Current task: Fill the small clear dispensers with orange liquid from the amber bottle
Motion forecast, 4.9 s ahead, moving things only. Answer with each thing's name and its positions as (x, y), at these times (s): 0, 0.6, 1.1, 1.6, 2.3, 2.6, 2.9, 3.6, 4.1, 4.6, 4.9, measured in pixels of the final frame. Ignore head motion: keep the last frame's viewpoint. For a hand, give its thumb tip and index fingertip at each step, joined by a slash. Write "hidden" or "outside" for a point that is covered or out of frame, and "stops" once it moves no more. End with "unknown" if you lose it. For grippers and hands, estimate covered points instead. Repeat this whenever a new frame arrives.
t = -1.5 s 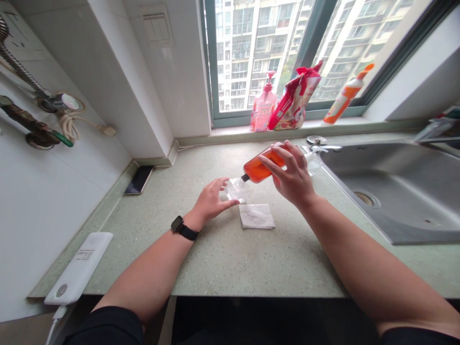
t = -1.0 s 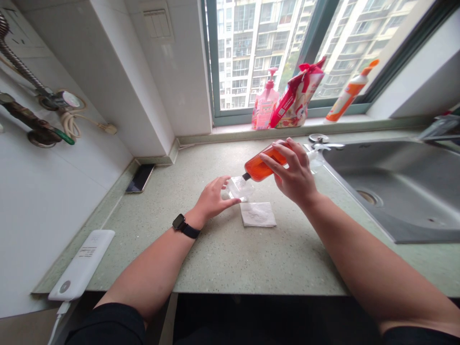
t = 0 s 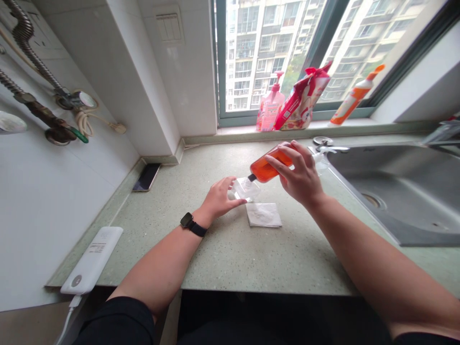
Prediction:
amber bottle: (270, 166) (268, 166) (266, 166) (265, 166) (259, 167) (261, 166) (259, 166) (256, 167) (248, 167) (261, 167) (277, 168)
right hand: (282, 168)/(267, 158) (282, 168)/(267, 158) (281, 168)/(262, 159) (281, 168)/(261, 158) (281, 166)/(262, 158) (280, 167)/(262, 159) (281, 164)/(258, 158) (279, 163)/(255, 160) (276, 164)/(253, 162) (280, 170)/(255, 157) (280, 176)/(264, 161)

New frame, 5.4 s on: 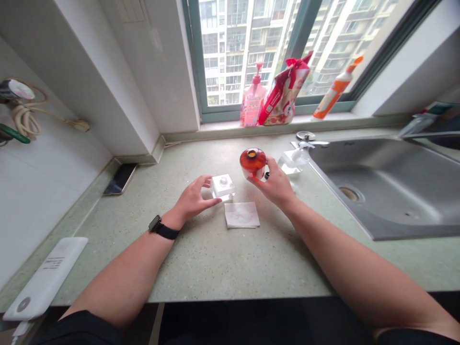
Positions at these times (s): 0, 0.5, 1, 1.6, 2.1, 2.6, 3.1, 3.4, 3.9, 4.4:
white folded tissue: (241, 215) (241, 215) (241, 215) (241, 216) (245, 176) (232, 184) (229, 186) (228, 188) (227, 184) (251, 185)
right hand: (248, 177)/(257, 157) (247, 174)/(257, 162) (264, 164)/(274, 149) (248, 207)/(246, 207) (258, 174)/(260, 176) (237, 199)/(236, 200) (237, 200)/(225, 193) (237, 196)/(226, 195) (239, 193)/(227, 191) (254, 177)/(248, 177)

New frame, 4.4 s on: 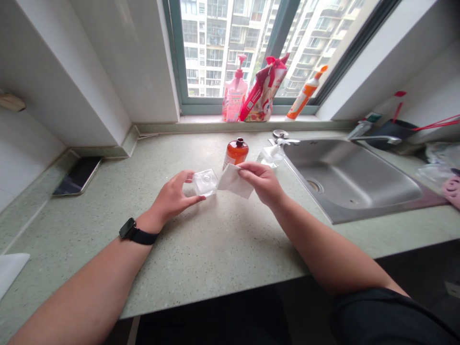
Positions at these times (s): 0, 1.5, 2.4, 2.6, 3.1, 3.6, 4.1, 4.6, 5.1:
clear square dispenser bottle: (205, 183) (208, 186) (212, 191) stops
white folded tissue: (236, 180) (232, 217) stops
white pump head with tube: hidden (257, 148) (225, 176) (217, 178) (217, 182) stops
left hand: (206, 197)/(196, 177) (206, 203)/(198, 181) (210, 207)/(204, 183) stops
right hand: (238, 172)/(232, 172) (254, 160)/(261, 154) (225, 182)/(223, 164) (216, 184)/(215, 168) (212, 190)/(213, 170) (214, 187)/(212, 167) (224, 184)/(219, 165) (230, 192)/(218, 172) (225, 191)/(216, 168)

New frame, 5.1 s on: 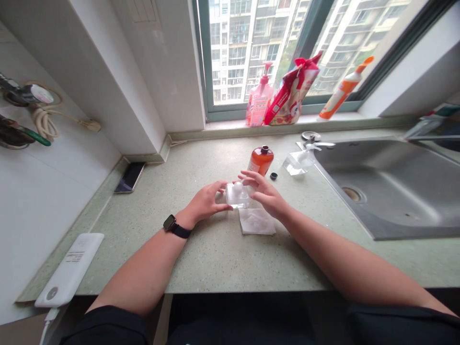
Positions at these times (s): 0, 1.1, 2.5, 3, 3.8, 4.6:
clear square dispenser bottle: (235, 196) (234, 195) (236, 196) (238, 193) (320, 176) (307, 174)
white pump head with tube: (242, 190) (241, 188) (240, 187) (243, 184) (324, 166) (312, 165)
left hand: (234, 210)/(230, 188) (234, 209)/(229, 187) (235, 209)/(229, 190) (235, 206)/(227, 181) (225, 192)/(221, 180) (224, 194)/(223, 185)
right hand: (250, 196)/(241, 175) (241, 198)/(240, 172) (234, 193)/(235, 176) (239, 189)/(241, 172) (320, 169)/(316, 161) (308, 169)/(305, 163)

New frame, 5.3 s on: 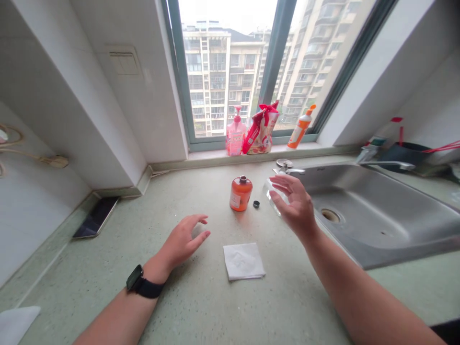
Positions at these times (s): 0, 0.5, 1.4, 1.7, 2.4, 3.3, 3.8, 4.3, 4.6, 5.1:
amber bottle: (241, 194) (239, 195) (209, 218) (209, 219) (211, 220) (216, 222) (213, 223) (213, 223) (211, 221) (213, 224)
small black bottle cap: (256, 204) hidden hidden (257, 204) (237, 207) (237, 209) (234, 214) (235, 216) (233, 214) (234, 219)
left hand: (207, 231)/(208, 221) (209, 233)/(211, 219) (214, 237)/(207, 211) (214, 238)/(207, 211) (215, 240)/(208, 209) (216, 243)/(211, 210) (212, 240)/(210, 209) (210, 239)/(207, 215) stops
right hand: (271, 193)/(273, 178) (235, 199)/(251, 177) (248, 212)/(243, 197) (258, 215)/(247, 208) (235, 210)/(238, 207) (237, 214)/(237, 205) (234, 219)/(232, 210) (234, 219)/(238, 220) (235, 222)/(232, 207) (237, 219)/(235, 221)

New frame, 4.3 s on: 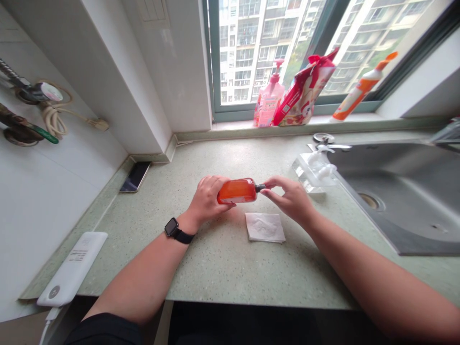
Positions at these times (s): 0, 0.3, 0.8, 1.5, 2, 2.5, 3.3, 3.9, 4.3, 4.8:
amber bottle: (237, 192) (236, 189) (237, 193) (238, 192) (267, 179) (291, 169) stops
small black bottle cap: (262, 187) (259, 185) (260, 190) (263, 187) (290, 168) (306, 155) (302, 153) stops
left hand: (234, 205)/(232, 184) (232, 202)/(231, 182) (234, 204)/(232, 184) (236, 206)/(233, 183) (233, 197)/(226, 173) (230, 193)/(228, 180) (226, 189)/(216, 201) (223, 191)/(209, 199) (225, 191)/(209, 199) (220, 182)/(209, 195)
right hand: (261, 189)/(264, 191) (261, 192)/(259, 179) (264, 190)/(260, 192) (265, 192)/(259, 188) (291, 172)/(286, 168) (305, 153)/(303, 152) (258, 194)/(259, 202) (255, 196)/(264, 207) stops

